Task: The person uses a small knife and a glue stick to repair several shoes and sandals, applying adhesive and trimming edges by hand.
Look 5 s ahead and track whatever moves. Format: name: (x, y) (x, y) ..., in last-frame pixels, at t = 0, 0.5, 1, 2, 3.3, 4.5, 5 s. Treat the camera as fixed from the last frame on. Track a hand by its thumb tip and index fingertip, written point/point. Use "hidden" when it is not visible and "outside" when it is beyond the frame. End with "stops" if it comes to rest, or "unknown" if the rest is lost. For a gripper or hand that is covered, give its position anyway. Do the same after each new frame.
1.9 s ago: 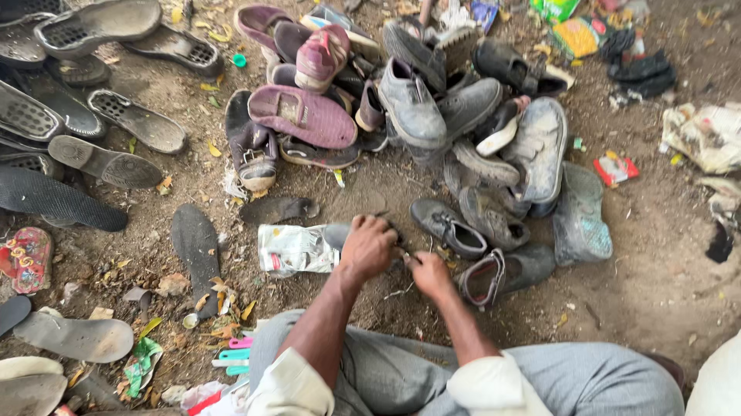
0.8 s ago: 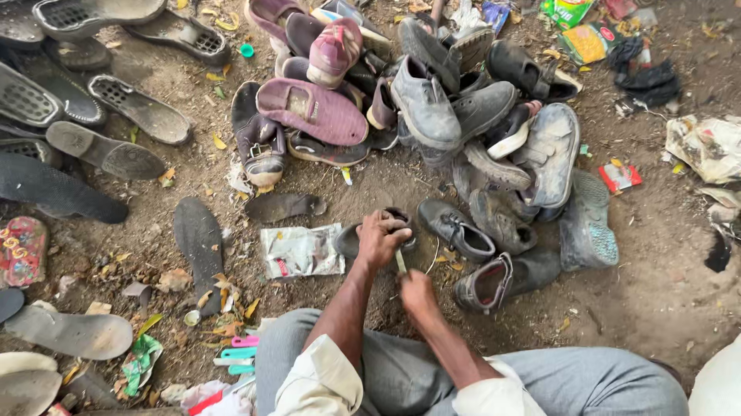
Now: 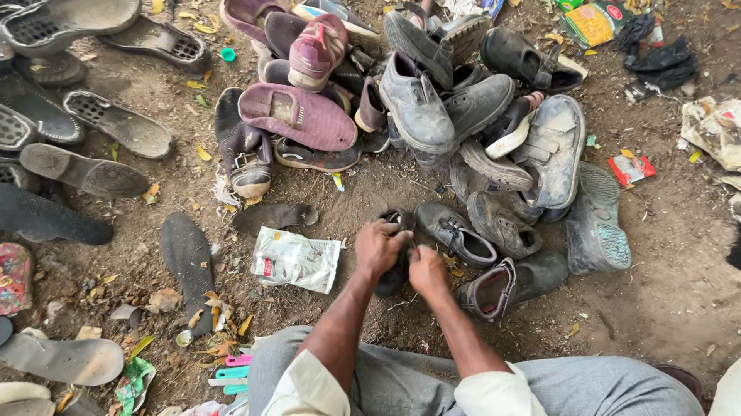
small knife with red handle: (412, 248) (412, 259) (410, 255) (409, 255) (401, 285) (404, 299) (414, 284)
small black shoe: (393, 251) (391, 246) (391, 249) (390, 238) (390, 238) (393, 257) (369, 250)
left hand: (411, 236)/(403, 233) (406, 227)/(396, 233) (402, 228)/(395, 232) (409, 228)/(404, 220) (390, 220)/(392, 220) (393, 226)/(374, 209) (402, 270)/(392, 253)
right hand: (410, 249)/(414, 256) (410, 269)/(416, 279) (409, 270)/(415, 279) (410, 260)/(415, 269) (402, 293)/(398, 303) (405, 301)/(407, 307) (410, 289)/(418, 298)

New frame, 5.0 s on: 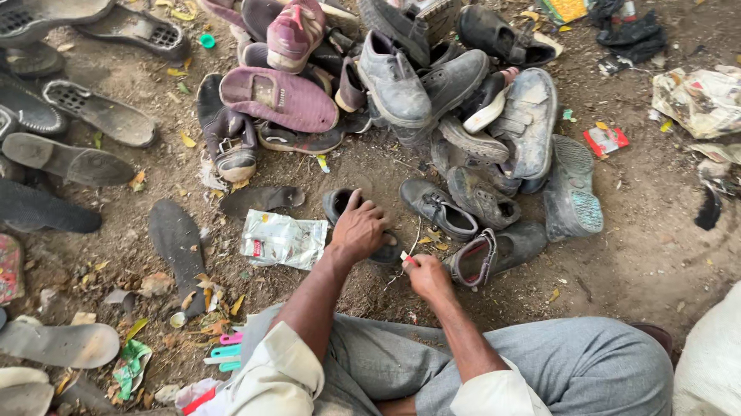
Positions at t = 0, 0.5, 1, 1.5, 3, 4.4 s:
small knife with red handle: (408, 260) (408, 272) (401, 269) (399, 259) (377, 280) (398, 254)
small black shoe: (361, 226) (366, 226) (361, 230) (351, 242) (355, 243) (274, 213)
left hand: (394, 245)/(384, 229) (405, 230)/(394, 230) (390, 220)/(386, 219) (405, 240)/(396, 227) (389, 206)/(375, 210) (256, 199)/(244, 218)
right hand: (403, 265)/(412, 273) (410, 280)/(416, 292) (401, 280)/(405, 292) (397, 263)/(400, 268) (383, 291)/(384, 300) (403, 276)/(399, 280)

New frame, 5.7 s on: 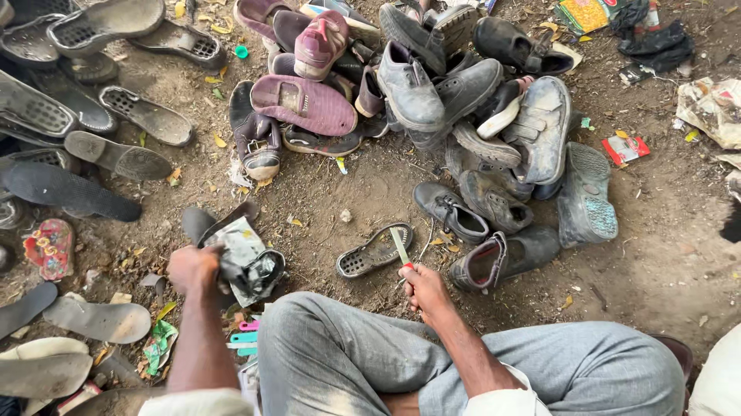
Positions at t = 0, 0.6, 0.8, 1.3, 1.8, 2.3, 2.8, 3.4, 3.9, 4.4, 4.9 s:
small knife with red handle: (402, 251) (412, 251) (435, 247) (471, 242) (506, 218) (557, 211) (440, 245) (380, 220) (389, 240) (392, 244) (381, 256)
small shoe sole with grid pattern: (374, 251) (374, 251) (374, 251) (329, 214) hidden hidden hidden hidden hidden hidden hidden
black strap shoe with reddish lining: (504, 257) (504, 257) (504, 257) (504, 257) (504, 257) (466, 255) (367, 208) (366, 209) (365, 209) (371, 211) (372, 213)
left hand: (218, 248)/(199, 263) (118, 333)/(83, 341) (285, 284)/(261, 274) (310, 234)/(308, 231) (398, 222)/(389, 222) (431, 281)/(439, 275) (355, 236)/(348, 217) (373, 233)/(368, 232) (368, 231)/(370, 232) (372, 232)/(373, 228) (375, 225)/(373, 224)
right hand: (405, 271)/(401, 276) (411, 272)/(408, 276) (433, 270)/(429, 274) (477, 269)/(475, 274) (507, 246)/(499, 246) (541, 237)/(533, 232) (453, 266)/(449, 265) (389, 227)/(394, 233) (398, 255)/(406, 259) (397, 252)/(401, 262) (387, 264)/(384, 270)

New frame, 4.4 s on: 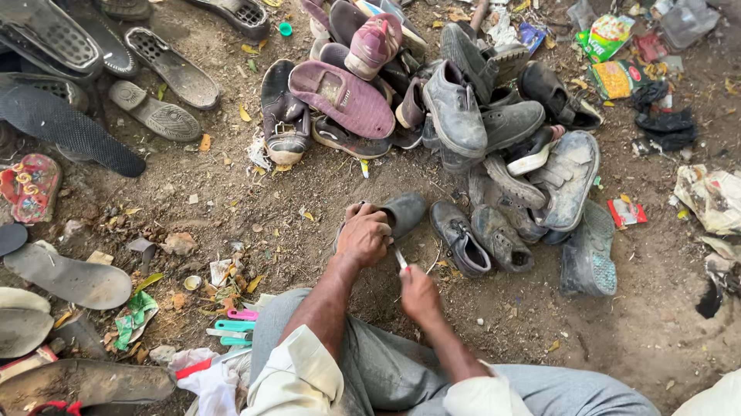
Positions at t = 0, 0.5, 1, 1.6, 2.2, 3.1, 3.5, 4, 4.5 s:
small knife with red handle: (401, 260) (387, 270) (384, 266) (387, 273) (389, 281) hidden hidden hidden (409, 277)
black strap shoe with reddish lining: (386, 223) (388, 224) (387, 218) (391, 220) (398, 224) (394, 208) (396, 208) (391, 206) (389, 210)
left hand: (388, 245)/(389, 242) (392, 239)/(389, 237) (393, 237)/(391, 236) (399, 231)/(396, 230) (392, 267)/(388, 258) (413, 247)/(407, 246) (414, 250)/(411, 246) (421, 249)/(417, 245) (321, 205)/(344, 217)
right hand: (406, 269)/(406, 280) (391, 279)/(388, 284) (386, 280)/(377, 284) (375, 285)/(368, 290) (393, 287)/(386, 297) (412, 263)/(406, 274) (407, 281)/(400, 287) (398, 280)/(393, 289) (404, 290)/(400, 295)

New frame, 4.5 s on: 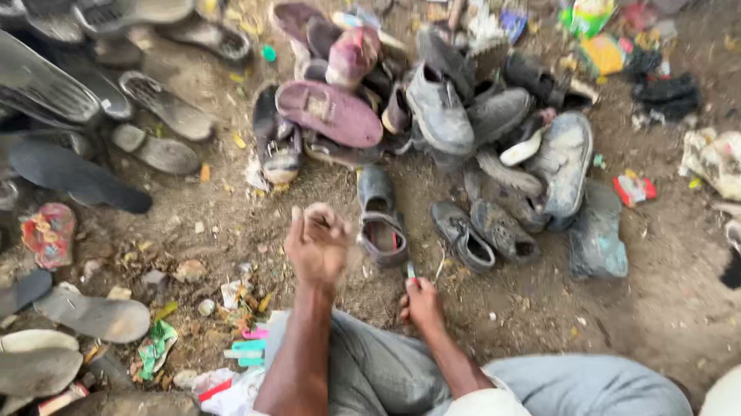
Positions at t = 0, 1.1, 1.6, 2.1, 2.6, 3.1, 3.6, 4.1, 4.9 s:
small knife with red handle: (411, 273) (421, 252) (433, 288) (433, 281) stops
left hand: (304, 215)/(329, 223) (379, 231)/(373, 214) (408, 259)/(407, 242) (408, 252)/(406, 237) stops
right hand: (408, 285)/(404, 292) (424, 258)/(425, 247) (418, 272)/(416, 253) (421, 262)/(417, 247) stops

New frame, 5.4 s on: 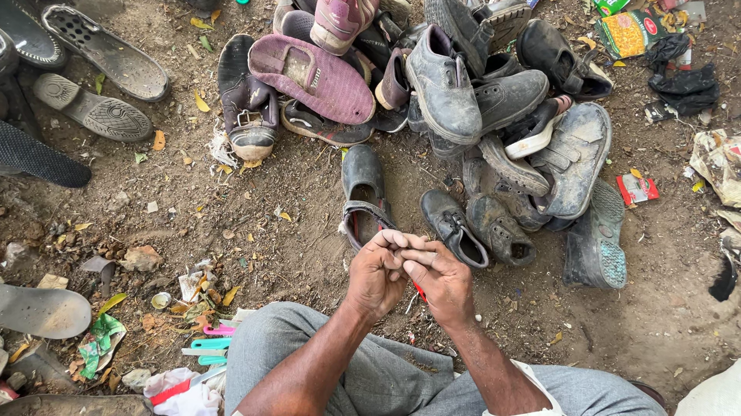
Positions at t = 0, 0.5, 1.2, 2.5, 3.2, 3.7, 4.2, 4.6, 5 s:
small knife with red handle: (419, 290) (418, 286) (425, 260) (389, 260) (391, 267) (392, 262) (394, 262) (398, 257) hidden
left hand: (397, 263)/(400, 241) (392, 249)/(396, 237) (382, 249)/(386, 241) (380, 249)/(395, 239) (402, 235)/(397, 227) (405, 237)/(404, 228) (409, 238)/(403, 229) (409, 236)/(403, 226) (407, 226)/(404, 218)
right hand: (409, 267)/(404, 255) (414, 261)/(407, 245) (433, 274)/(433, 265) (393, 267)/(387, 279) (390, 279)/(384, 292) (390, 282)/(382, 281) (394, 273)/(384, 280) (395, 259)/(386, 267) (384, 270)/(375, 274)

